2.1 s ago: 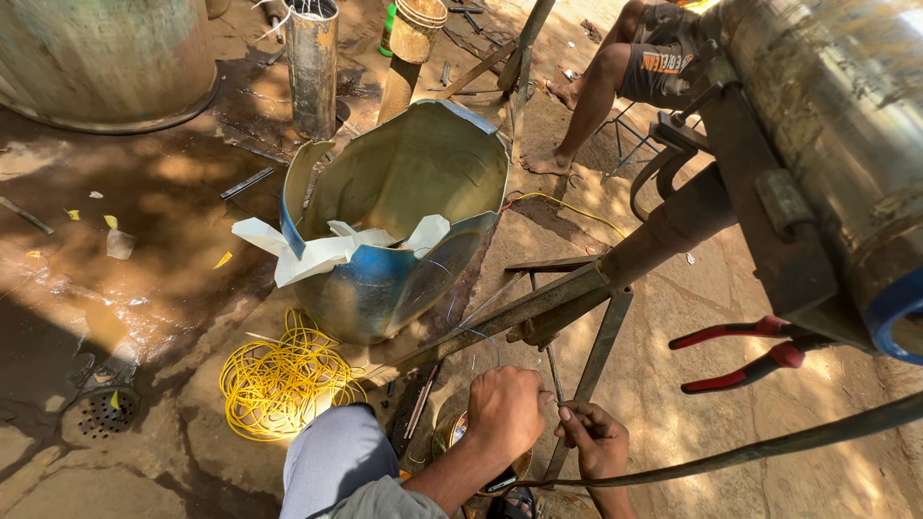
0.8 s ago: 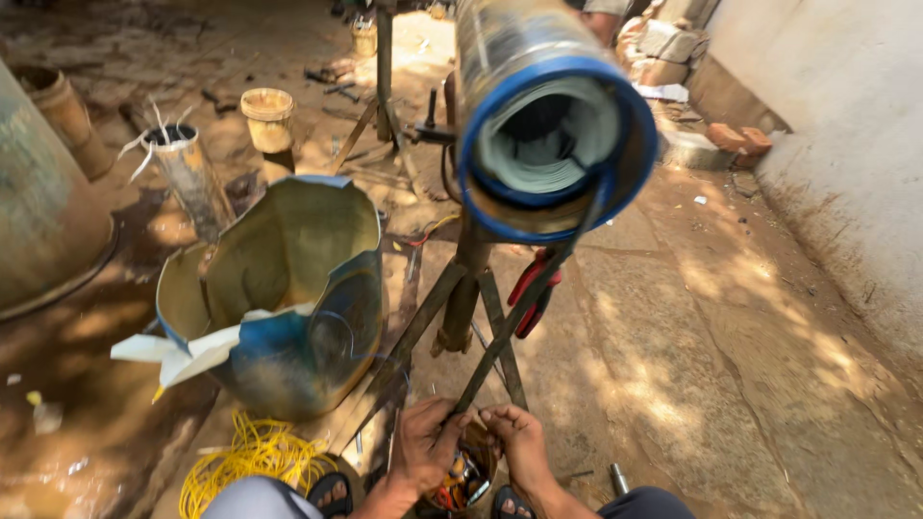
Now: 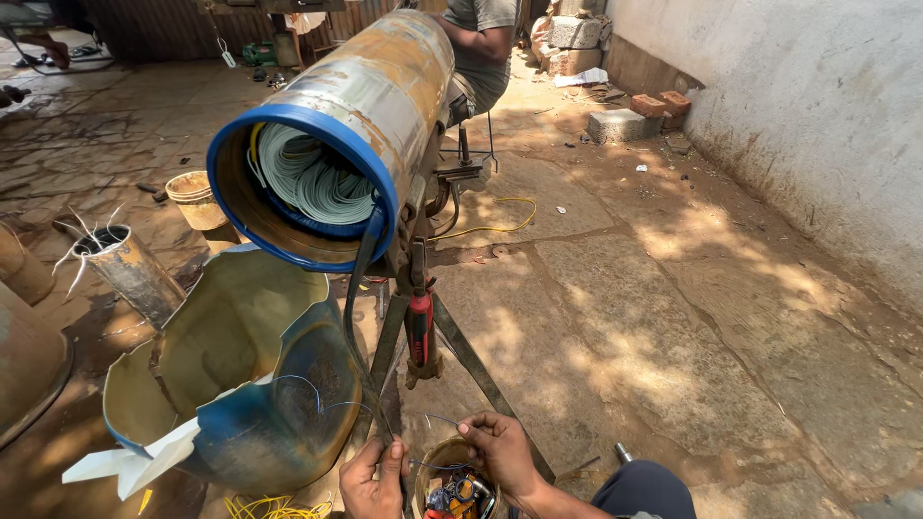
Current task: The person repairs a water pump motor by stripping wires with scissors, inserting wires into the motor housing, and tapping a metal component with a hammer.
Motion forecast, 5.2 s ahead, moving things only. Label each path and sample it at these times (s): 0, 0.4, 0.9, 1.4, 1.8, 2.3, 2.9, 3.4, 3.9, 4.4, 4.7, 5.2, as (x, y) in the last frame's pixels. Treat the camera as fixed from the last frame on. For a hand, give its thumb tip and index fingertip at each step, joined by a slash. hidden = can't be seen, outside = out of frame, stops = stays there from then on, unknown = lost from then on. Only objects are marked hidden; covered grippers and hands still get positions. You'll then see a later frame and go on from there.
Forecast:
short white wire: hidden hidden hidden (535, 158) (537, 274) (535, 404) (398, 340) (478, 413) (481, 460) (472, 455) (457, 473) (397, 495)
long thin blue wire: (361, 407) (429, 339) (480, 287) (373, 355) (388, 359) (531, 390) (539, 362) (515, 407) (499, 397) (467, 411) (453, 408) (409, 433)
flat black motor cable: (350, 332) (347, 333) (288, 383) (299, 364) (312, 341) stops
left hand: (398, 442)/(405, 449) (393, 439)/(403, 437) (385, 442)/(386, 437) (429, 410)/(420, 399) (513, 409)/(490, 364) (481, 468)/(481, 449) (419, 380)/(424, 380) (479, 431)/(479, 434) (452, 517)/outside (474, 473)/(489, 477) (438, 512)/(457, 512) outside/(383, 509)
right hand: (463, 427)/(461, 430) (547, 334)/(543, 334) (553, 211)/(555, 205) (530, 159)/(521, 166) (535, 325)/(527, 342) (543, 399)/(524, 428) (552, 378)/(525, 385) (521, 398)/(512, 385) (510, 419)/(527, 433) (489, 435)/(478, 431) (470, 426)/(469, 441) (404, 450)/(403, 438)

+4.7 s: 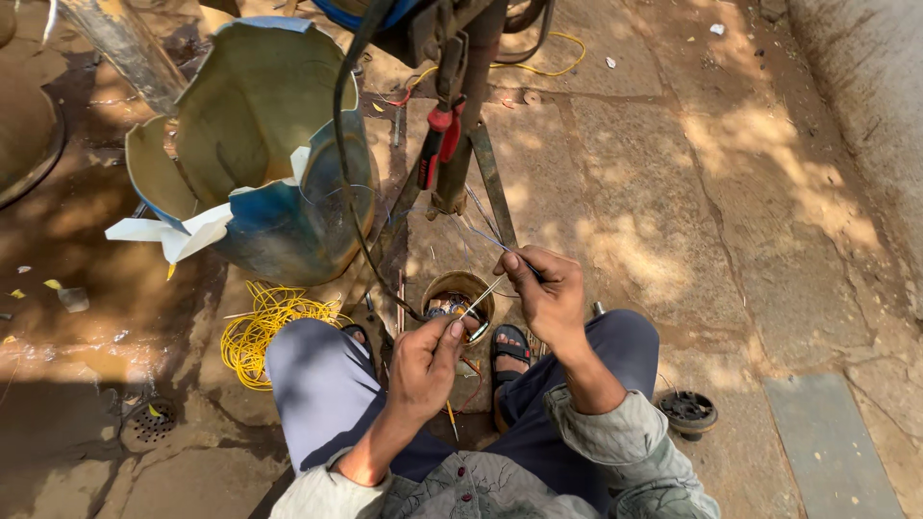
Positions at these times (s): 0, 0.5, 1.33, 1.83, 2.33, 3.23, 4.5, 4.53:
short white wire: (482, 296) (432, 301) (408, 311) (406, 334) outside (512, 54) hidden hidden
long thin blue wire: (487, 239) (452, 250) (426, 268) (439, 248) (489, 210) (647, 88) hidden hidden
left hand: (460, 323)/(475, 326) (412, 321)/(414, 311) (390, 332)/(389, 334) (349, 406)/(356, 377) (280, 54)/(273, 25) (512, 127)/(526, 66) (502, 81)/(494, 48) (501, 87)/(498, 46)
right hand: (502, 258)/(498, 271) (446, 264)/(444, 254) (428, 278)/(430, 271) (433, 269)/(457, 284) unknown

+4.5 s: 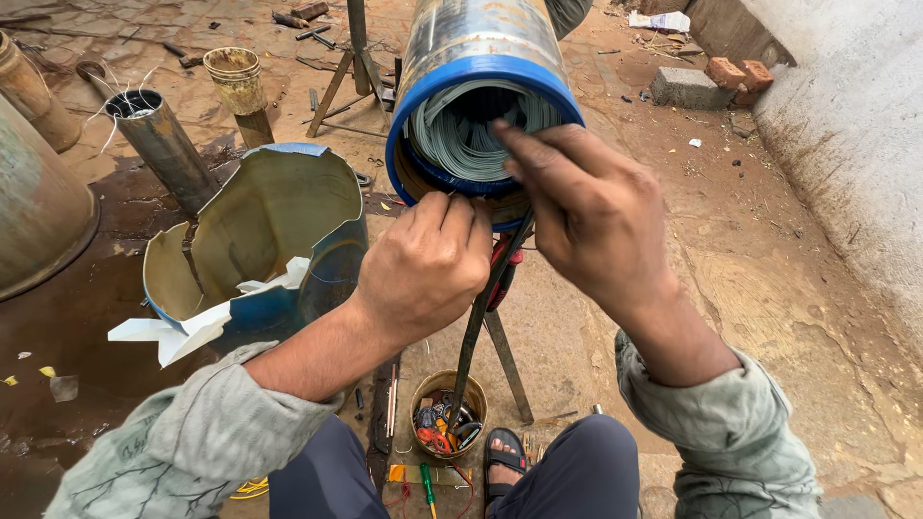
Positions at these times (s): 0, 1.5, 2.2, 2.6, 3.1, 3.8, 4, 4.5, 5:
short white wire: hidden (452, 262) (455, 280) (458, 290) (501, 331) (550, 243) (561, 235) (557, 212) (535, 196)
long thin blue wire: hidden (413, 267) (425, 252) (442, 254) (464, 260) (600, 115) (474, 119) (420, 197) (428, 212)
left hand: (467, 243)/(464, 211) (440, 260)/(436, 268) (438, 330)/(440, 331) (440, 323)/(444, 313) (476, 445)/(471, 378) (520, 279)/(540, 252) (538, 283)/(558, 256) (540, 267)/(553, 219) (519, 265)/(523, 216)
right hand: (523, 165)/(509, 129) (449, 240)/(468, 237) (472, 228)/(464, 223) (478, 250)/(469, 250) (541, 241)/(528, 253) (708, 169)/(705, 145) (623, 137)/(655, 96) (610, 154)/(630, 118) (574, 145)/(589, 107)

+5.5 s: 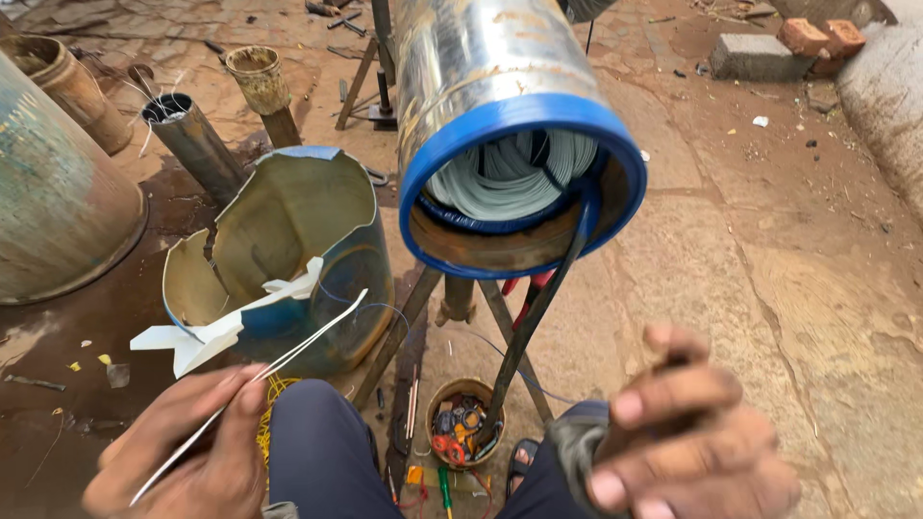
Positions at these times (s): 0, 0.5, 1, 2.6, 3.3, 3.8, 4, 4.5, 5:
short white wire: (281, 363) (324, 440) (383, 458) hidden hidden hidden hidden hidden hidden
long thin blue wire: (483, 343) (558, 460) (544, 435) stops
red-handled scissors: (448, 447) (448, 447) (448, 447) (448, 447) (450, 445) (452, 443) (452, 442) (565, 468) outside
left hand: (262, 369)/(243, 372) (302, 444)/(283, 438) (330, 487)/(294, 467) (583, 41)/(584, 54) (573, 50)/(568, 73) unknown
right hand: (649, 476)/(642, 471) outside (463, 468)/(448, 458) (445, 392)/(456, 393) (436, 435)/(440, 403) (464, 427)/(466, 426) (447, 446)/(463, 427) (458, 442)/(463, 429) outside

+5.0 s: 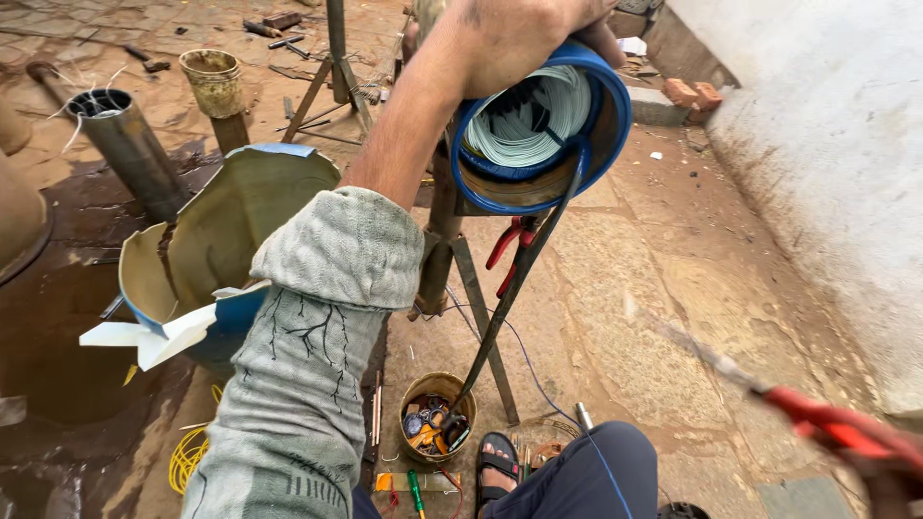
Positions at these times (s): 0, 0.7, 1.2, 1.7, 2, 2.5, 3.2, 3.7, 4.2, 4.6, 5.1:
short white wire: hidden outside (588, 252) (606, 78) outside outside outside outside outside outside outside
red-handled scissors: (786, 404) (791, 278) (749, 365) (701, 242) (669, 214) (649, 217) (663, 228) (659, 217) (650, 218) (561, 213) (570, 208)
left hand: (603, 13)/(617, 19) outside/(621, 12) (555, 319)/(524, 292) outside outside outside outside outside/(609, 1) outside/(614, 0) (659, 2)/(608, 8) (651, 10)/(624, 15)
right hand: (788, 426)/(792, 403) (896, 318)/(916, 308) (849, 387)/(853, 371) (796, 273)/(787, 258) (743, 293)/(719, 262) (711, 311)/(686, 296) (769, 281)/(730, 250) (710, 316)/(691, 284) (698, 322)/(673, 294) (561, 282)/(556, 250) (559, 274)/(554, 245)

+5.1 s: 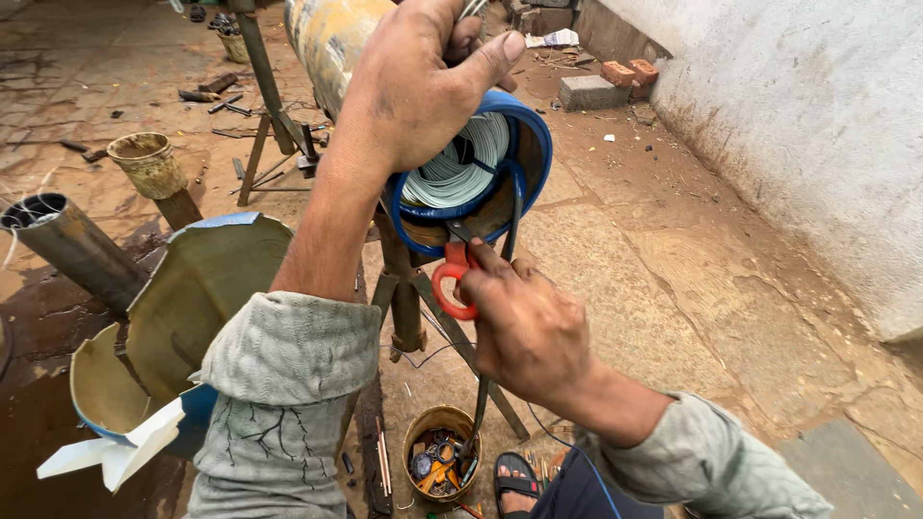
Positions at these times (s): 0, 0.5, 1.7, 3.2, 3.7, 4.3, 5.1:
short white wire: (472, 9) hidden hidden outside (428, 357) (487, 242) (464, 199)
long thin blue wire: (537, 420) (537, 420) (537, 420) (537, 420) (544, 414) (588, 315) (501, 132)
red-handled scissors: (457, 254) (465, 247) (553, 463) (414, 449) stops
left hand: (513, 38)/(492, 44) (516, 32)/(491, 63) unknown
right hand: (492, 301)/(478, 275) (463, 292)/(461, 274) (558, 448)/(564, 442) (507, 487)/(499, 494) (596, 413)/(596, 385) (631, 250)/(631, 235) (533, 145)/(534, 122)

